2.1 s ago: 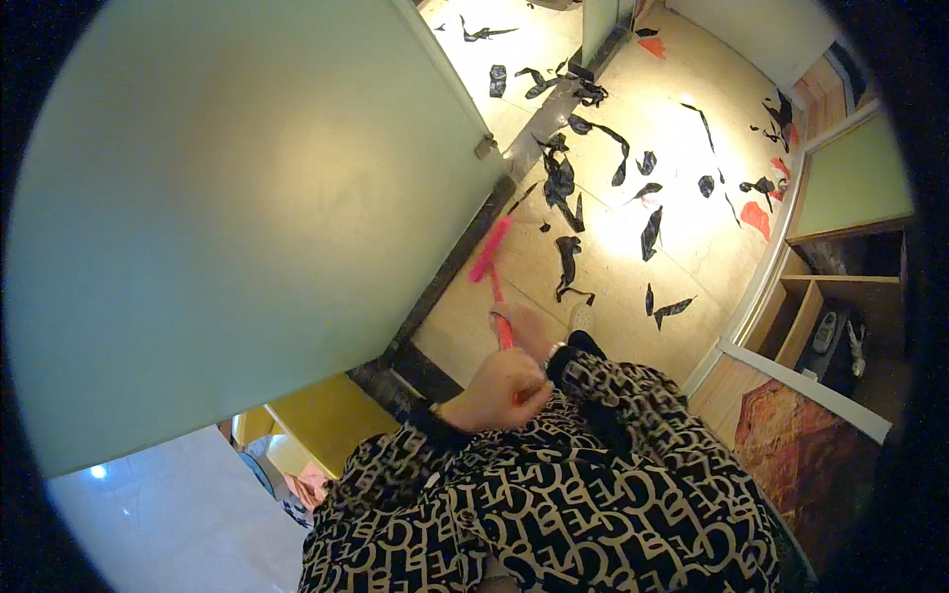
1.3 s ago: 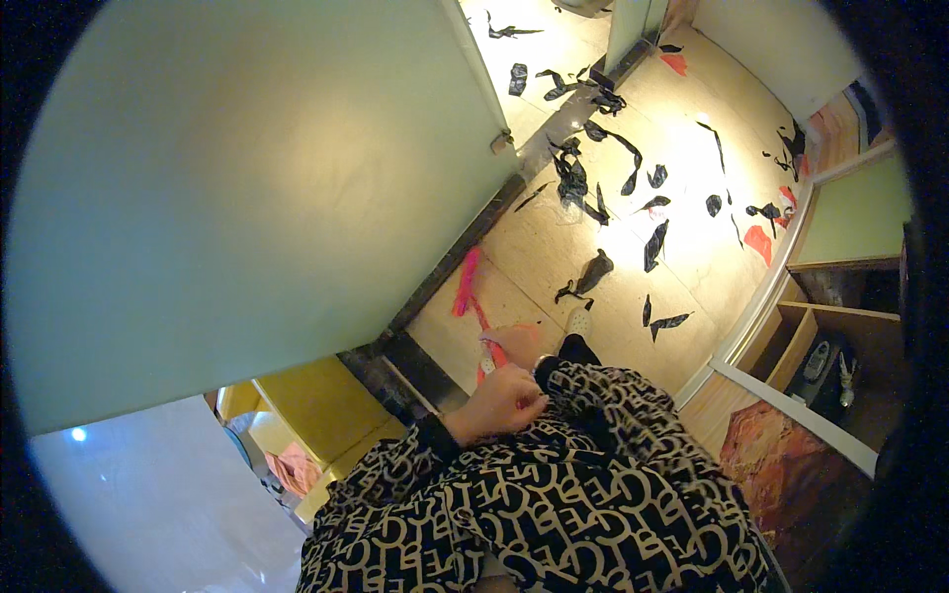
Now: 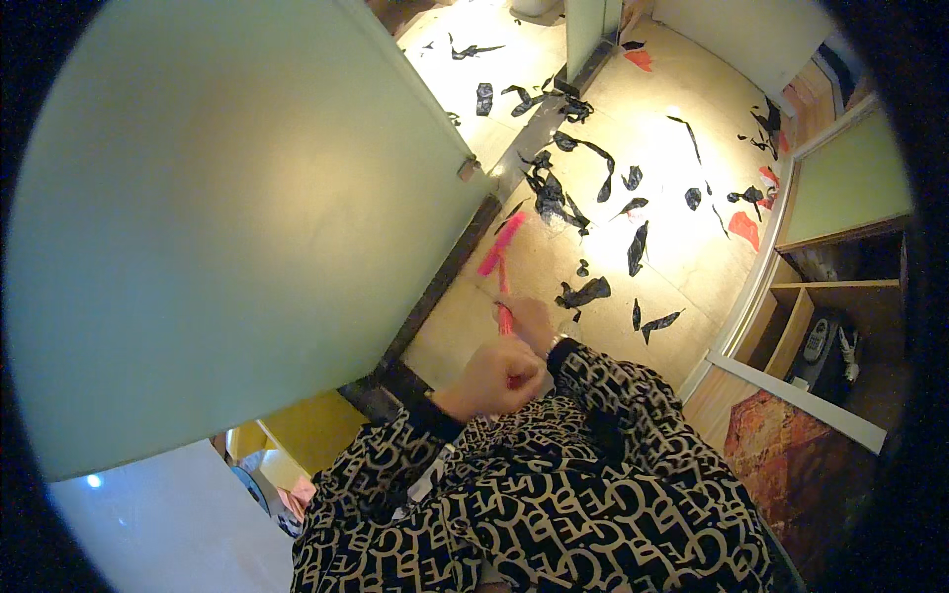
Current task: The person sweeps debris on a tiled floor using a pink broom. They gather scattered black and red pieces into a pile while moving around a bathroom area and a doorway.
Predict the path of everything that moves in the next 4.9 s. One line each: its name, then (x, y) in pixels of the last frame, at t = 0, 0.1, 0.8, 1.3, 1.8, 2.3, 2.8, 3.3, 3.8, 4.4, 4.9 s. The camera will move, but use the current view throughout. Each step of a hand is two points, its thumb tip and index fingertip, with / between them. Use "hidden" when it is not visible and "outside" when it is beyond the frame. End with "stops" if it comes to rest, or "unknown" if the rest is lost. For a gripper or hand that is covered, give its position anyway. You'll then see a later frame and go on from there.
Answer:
pink broom: (503, 268) (492, 262) (516, 248) (537, 261) (549, 263) (480, 286) (492, 290) (513, 302) (519, 261) (548, 204) (548, 118)
tangled black plastic clump: (550, 193) (550, 193) (550, 193) (550, 193) (550, 193) (550, 193) (550, 193) (550, 193) (550, 193) (559, 194) (606, 195)
left hand: (541, 378)/(514, 380) (551, 352)/(529, 355) (565, 346)/(549, 351) (538, 384)/(510, 391) (552, 379)/(529, 382) (553, 377)/(539, 379) (527, 419)/(502, 427) (531, 412)/(504, 418) (577, 356)/(552, 361) (599, 304)/(577, 307) (529, 170)/(499, 172)
right hand: (497, 314)/(497, 302) (497, 302)/(496, 289) (516, 295)/(510, 279) (513, 324)/(516, 315) (533, 317)/(535, 308) (504, 331)/(499, 321) (496, 359)/(498, 344) (517, 348)/(517, 338) (524, 306)/(523, 295) (541, 259)/(539, 247) (531, 185)/(537, 178)

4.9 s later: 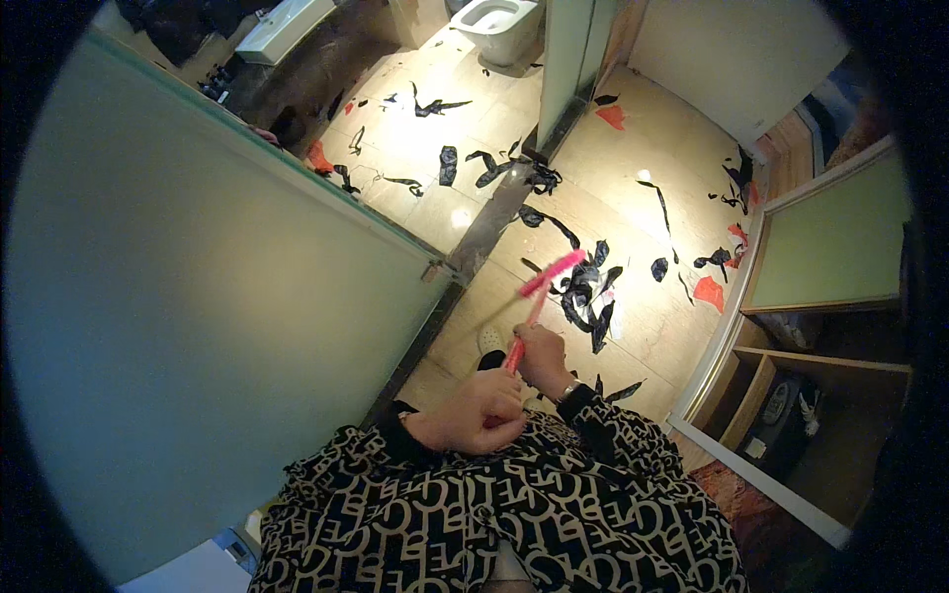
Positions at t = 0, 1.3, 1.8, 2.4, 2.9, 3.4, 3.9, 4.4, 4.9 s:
pink broom: (541, 295) (512, 250) (499, 175) (559, 115) (576, 120) (531, 96) (579, 101) (534, 125) (556, 110)
knotted black plastic strips: (540, 173) (540, 173) (540, 173) (577, 87) (591, 106) (622, 271) stops
left hand: (525, 418)/(495, 419) (531, 333)/(510, 331) (545, 277)/(530, 273) (593, 160)/(572, 152) (611, 158)/(596, 152) (578, 150)/(567, 144) (583, 126)/(566, 122) (597, 163)/(579, 164) (602, 170)/(587, 162)
right hand: (513, 343)/(519, 334) (526, 303)/(527, 293) (506, 228)/(507, 221) (539, 172)/(539, 167) (563, 173)/(567, 168) (530, 149)/(533, 142) (556, 156)/(558, 152) (537, 188)/(539, 184) (545, 167)/(546, 165)

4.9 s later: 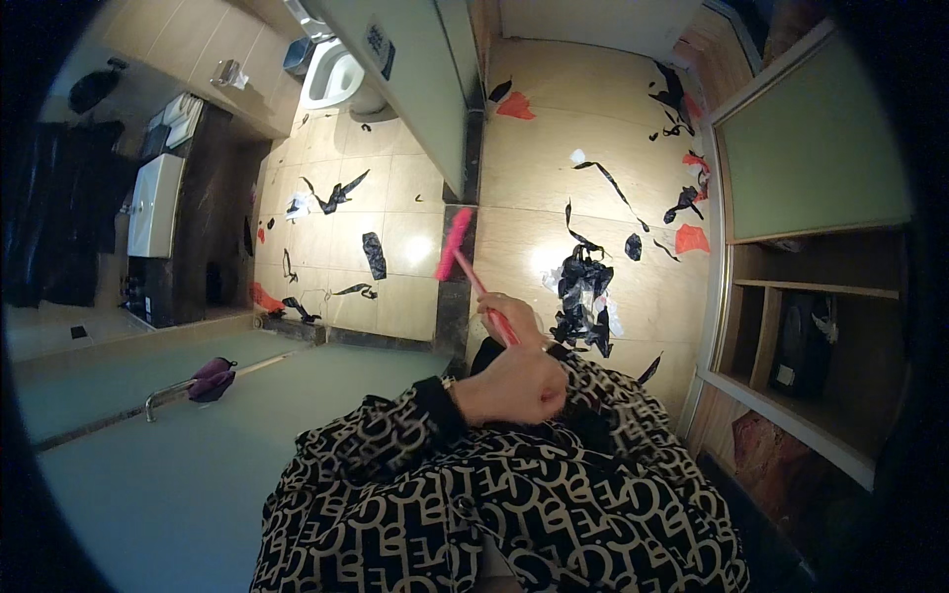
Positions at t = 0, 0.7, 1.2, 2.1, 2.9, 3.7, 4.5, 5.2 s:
pink broom: (469, 271) (513, 264) (548, 281) (477, 286) (567, 374) (603, 403) (615, 386) (645, 281)
tangled black plastic clump: (581, 304) (581, 304) (581, 304) (581, 304) (581, 304) (627, 386) hidden hidden
knotted black plastic strips: (581, 271) (581, 271) (581, 271) (581, 271) (581, 271) (581, 271) (628, 311) (649, 288)
left hand: (557, 399)/(537, 397) (543, 408)/(527, 406) (518, 396)/(493, 392) (502, 420)/(486, 419) (593, 506)/(579, 501) (624, 529)/(612, 524) (629, 519)/(615, 513) (643, 376)/(625, 365)
right hand: (486, 319)/(486, 313) (499, 314)/(499, 306) (513, 320)/(519, 314) (484, 326)/(483, 320) (558, 399)/(558, 391) (593, 423)/(590, 415) (591, 401)/(594, 394) (612, 321)/(616, 314)

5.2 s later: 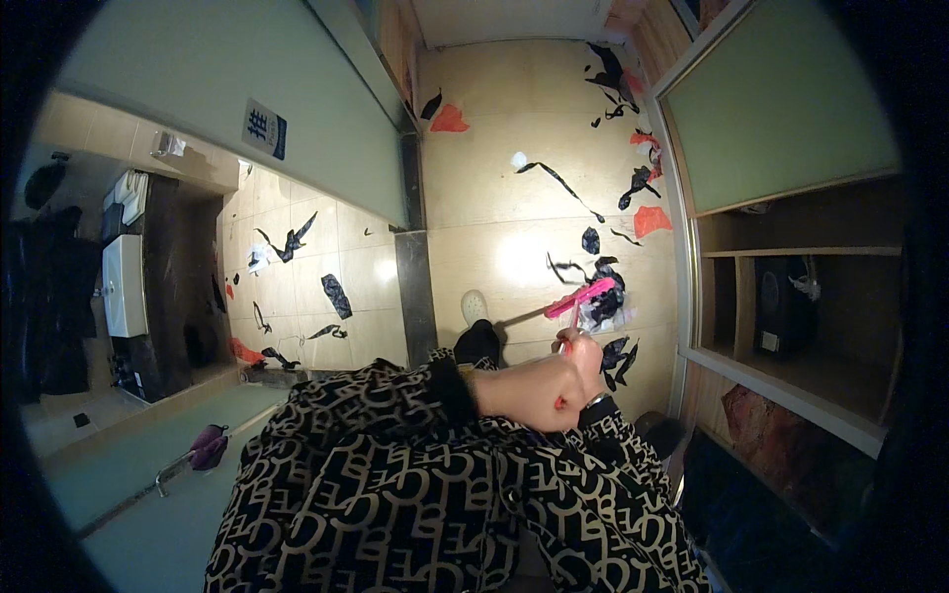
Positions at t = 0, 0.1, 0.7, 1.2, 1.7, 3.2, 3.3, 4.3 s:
pink broom: (577, 310) (555, 288) (509, 224) (429, 189) (505, 98) (443, 58) (436, 66) (490, 60)
left hand: (568, 424)/(547, 415) (557, 425)/(535, 413) (533, 335)/(518, 336) (531, 285)/(515, 288) (568, 142)/(553, 141) (574, 47)/(556, 48) (572, 51)/(556, 51) (563, 45)/(549, 53)
right hand: (556, 345)/(560, 338) (541, 332)/(543, 323) (516, 272)/(516, 266) (465, 241)/(460, 234) (510, 170)/(503, 161) (480, 117)/(474, 113) (470, 123)/(467, 120) (500, 115)/(499, 111)

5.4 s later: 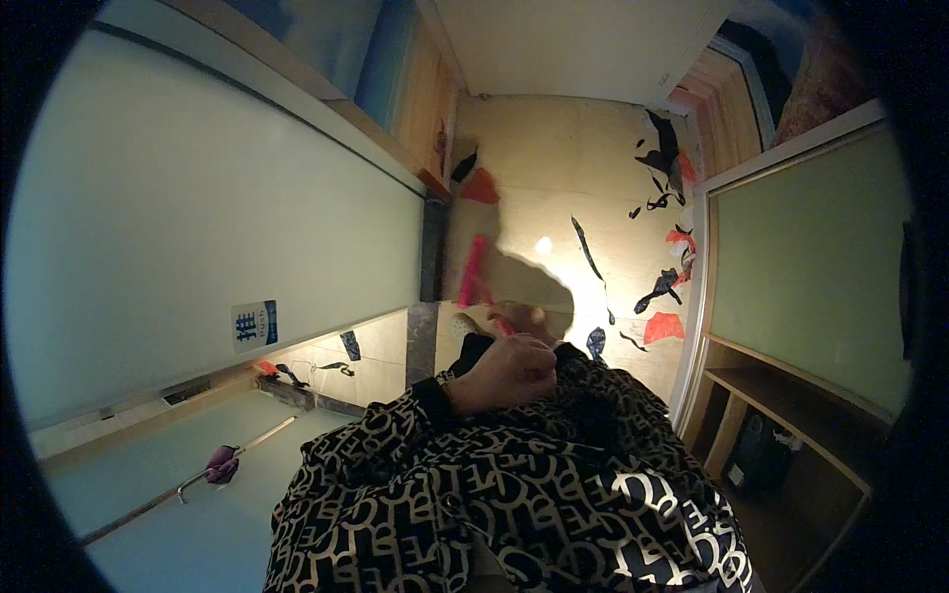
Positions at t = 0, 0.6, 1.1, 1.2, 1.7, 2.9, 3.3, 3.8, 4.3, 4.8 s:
pink broom: (480, 288) (492, 274) (588, 248) (569, 229) (517, 150) (466, 24) (542, 3) (523, 5) (570, 5) (514, 17)
red plastic scrap: (479, 187) (479, 187) (479, 187) (479, 187) (522, 134) (601, 165) stops
small leaf-shaped black scrap: (464, 166) (464, 166) (464, 166) (464, 166) (464, 166) (464, 166) outside (559, 140) stops
left hand: (552, 377)/(529, 378) (549, 380)/(529, 378) (578, 369)/(556, 365) (578, 367)/(558, 363) (573, 240)/(556, 235) (544, 16)/(528, 16) (607, 7)/(595, 4) (626, 19)/(616, 15) outside (595, 7)/(579, 13)
right hand: (494, 329)/(494, 318) (489, 311)/(493, 305) (548, 295)/(553, 286) (534, 282)/(539, 271) (525, 213)/(523, 203) (485, 69)/(483, 75) (551, 49)/(554, 54) (552, 57)/(550, 56) (560, 66)/(558, 66) (525, 65)/(523, 72)

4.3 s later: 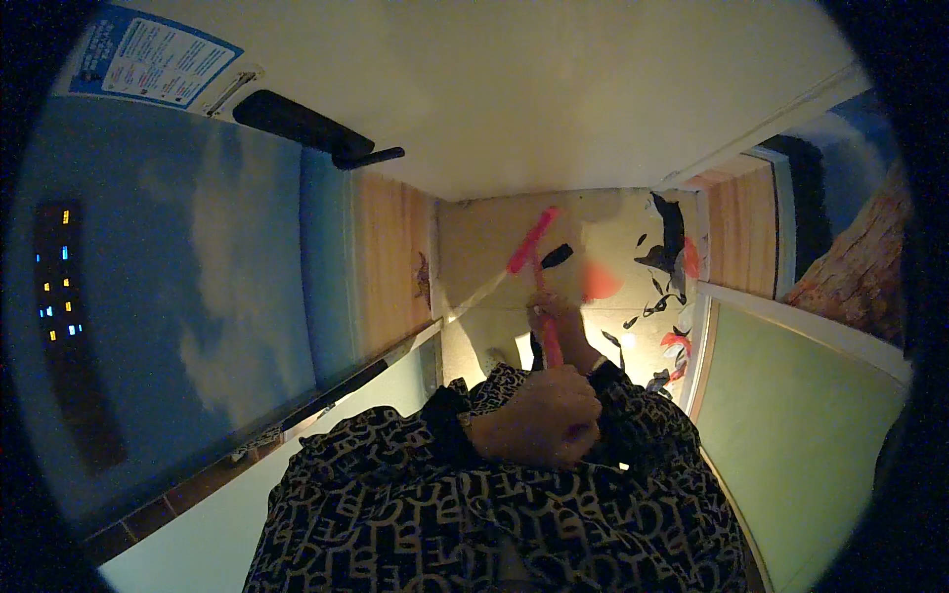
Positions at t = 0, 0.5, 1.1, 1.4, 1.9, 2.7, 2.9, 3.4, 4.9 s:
pink broom: (535, 267) (464, 297) (404, 366) (426, 392) (455, 395) (616, 370) (641, 388) (630, 370) (688, 256)
red plastic scrap: (599, 282) (599, 282) (599, 282) (599, 282) (599, 282) (627, 321) (652, 337) (676, 343) (676, 343)
small leaf-shaped black scrap: (556, 256) (556, 256) (556, 256) (556, 256) (556, 256) (647, 346) (688, 369) hidden hidden
left hand: (584, 425)/(576, 420) (536, 403)/(516, 407) (473, 462)/(464, 458) (428, 502)/(421, 498) (487, 509)/(471, 500) (602, 504)/(587, 496) (595, 515)/(579, 512) (623, 496)/(608, 490) (661, 421)/(657, 407)
right hand: (528, 313)/(527, 308) (488, 321)/(486, 328) (453, 367)/(452, 370) (457, 390)/(457, 383) (471, 410)/(474, 398) (574, 383)/(577, 379) (572, 383)/(578, 380) (571, 379)/(579, 373) (640, 313)/(645, 315)

